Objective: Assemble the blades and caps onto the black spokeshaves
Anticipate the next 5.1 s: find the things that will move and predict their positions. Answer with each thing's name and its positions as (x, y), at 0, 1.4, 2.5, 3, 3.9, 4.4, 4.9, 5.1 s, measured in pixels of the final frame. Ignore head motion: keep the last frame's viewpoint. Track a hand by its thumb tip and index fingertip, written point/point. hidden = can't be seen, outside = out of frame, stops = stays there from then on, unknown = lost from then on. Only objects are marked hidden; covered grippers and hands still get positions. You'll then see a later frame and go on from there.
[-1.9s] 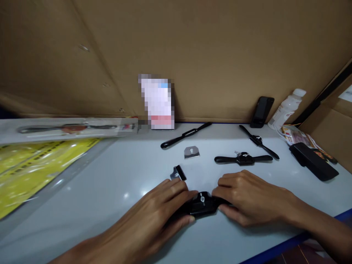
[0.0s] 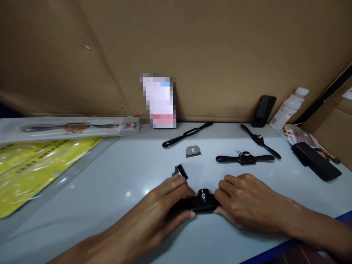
right hand: (216, 207)/(221, 202) (223, 202)/(214, 195) (214, 199)/(211, 195) (203, 200)/(204, 196) (208, 184)/(215, 192) (216, 193)/(197, 196) (214, 194)/(204, 195) (208, 196)/(213, 200)

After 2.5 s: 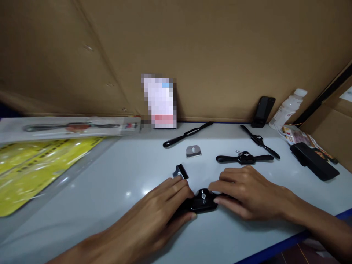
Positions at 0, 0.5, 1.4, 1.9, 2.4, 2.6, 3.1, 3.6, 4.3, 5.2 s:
left hand: (190, 205)/(192, 204) (192, 205)/(196, 201) (192, 203)/(195, 204) (192, 204)/(195, 203) (192, 205)/(196, 200) (193, 205)/(196, 201) (194, 204)/(196, 201) (194, 204)/(197, 201) (193, 203)/(197, 199) (193, 205)/(195, 202)
right hand: (215, 198)/(211, 195) (204, 200)/(204, 196) (209, 183)/(216, 191) (216, 193)/(198, 195) (215, 193)/(204, 194) (208, 195)/(214, 199) (207, 199)/(212, 206) (204, 197)/(204, 194) (200, 199)/(208, 195) (211, 196)/(216, 191)

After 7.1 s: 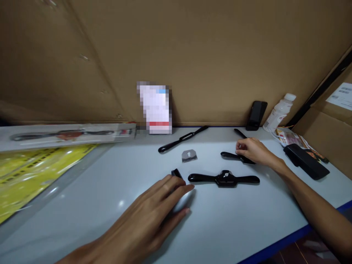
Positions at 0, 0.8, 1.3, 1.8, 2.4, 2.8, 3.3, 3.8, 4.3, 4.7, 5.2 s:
black spokeshave: (225, 179) (224, 176) (232, 170) (233, 165) (237, 157) stops
black spokeshave: (246, 137) (252, 142) stops
black spokeshave body: (186, 136) (186, 136) (163, 156) (166, 155) (206, 231) (204, 218) (202, 209) (199, 215) (197, 213) (194, 222) (199, 219)
flat metal blade: (189, 155) (189, 155) (189, 155) (189, 155) (189, 155) (189, 155) (189, 158) (220, 149) (229, 145) (228, 147) (219, 163)
silver wing screw: hidden (198, 189) (198, 189) (198, 189) (198, 189) (206, 172) (208, 166) (210, 161) stops
left hand: (186, 203)/(195, 192) (170, 166)/(174, 152) (162, 165)/(160, 152) (157, 163)/(158, 162) (186, 226)/(206, 220) (187, 221)/(201, 212) (185, 213)/(191, 210) (183, 230)/(205, 204) (167, 207)/(202, 196) (172, 221)/(211, 216) (177, 213)/(194, 206)
right hand: (238, 150)/(236, 152) (209, 181)/(196, 170) (214, 170)/(207, 159) (216, 165)/(210, 154) (218, 155)/(209, 154) (204, 174)/(198, 172) (190, 166)/(188, 154) (216, 149)/(216, 146) (225, 142)/(225, 140) (222, 145)/(222, 143) (215, 164)/(215, 156)

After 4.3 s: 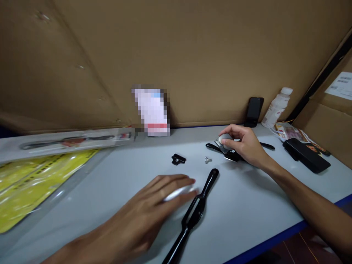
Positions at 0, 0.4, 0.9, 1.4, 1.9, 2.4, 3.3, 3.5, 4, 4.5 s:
black spokeshave body: (195, 210) (191, 218) (197, 216) (199, 214) (201, 209) (201, 206) stops
flat metal blade: (224, 142) (223, 145) (214, 161) (198, 205) (200, 204) stops
left hand: (166, 205)/(199, 194) (170, 219)/(208, 213) (176, 211)/(192, 204) (172, 210)/(186, 209) (175, 209)/(187, 209) (176, 205)/(188, 205) (180, 205)/(188, 206) stops
right hand: (220, 140)/(221, 137) (218, 143)/(218, 141) (211, 162)/(211, 154) (197, 200)/(201, 195) (202, 196)/(203, 200) (203, 194)/(201, 199) (203, 194)/(204, 198) (202, 193)/(204, 196) (202, 189)/(204, 193) (196, 169)/(189, 161)

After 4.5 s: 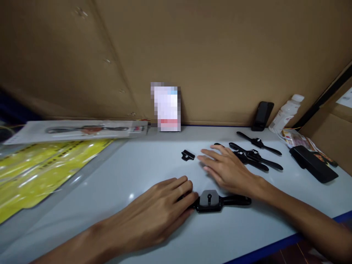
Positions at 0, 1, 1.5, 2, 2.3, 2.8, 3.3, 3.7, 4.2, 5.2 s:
small black cap: (188, 155) (227, 173) (228, 173) (220, 185) (213, 194) (209, 199) stops
silver wing screw: (216, 159) (216, 159) (216, 159) (216, 159) (216, 159) (216, 159) (219, 161) (221, 162) (223, 170) hidden
left hand: (191, 202)/(196, 203) (191, 200)/(199, 202) (191, 200)/(198, 201) (191, 201)/(198, 202) (192, 201)/(194, 206) (191, 201)/(193, 206) (191, 200)/(198, 202) (191, 201)/(199, 202) (190, 199)/(197, 201) (184, 199)/(195, 205)
right hand: (204, 166)/(198, 159) (226, 170)/(220, 173) (233, 177)/(223, 174) (220, 187)/(212, 189) (213, 196)/(212, 196) (211, 200)/(212, 203) (216, 175)/(215, 179) (225, 163)/(219, 163) (224, 171)/(223, 175) (204, 194)/(207, 201)

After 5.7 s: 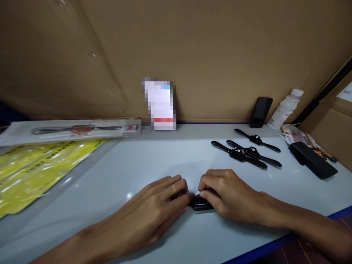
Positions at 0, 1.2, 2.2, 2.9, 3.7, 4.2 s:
left hand: (183, 199)/(189, 208) (184, 200)/(189, 209) (182, 200)/(191, 209) (183, 200)/(188, 210) (179, 203)/(195, 202) (188, 202)/(202, 191)
right hand: (202, 192)/(202, 200) (207, 193)/(202, 200) (198, 197)/(212, 208) (202, 194)/(213, 207) (221, 205)/(221, 199) (224, 200)/(215, 197)

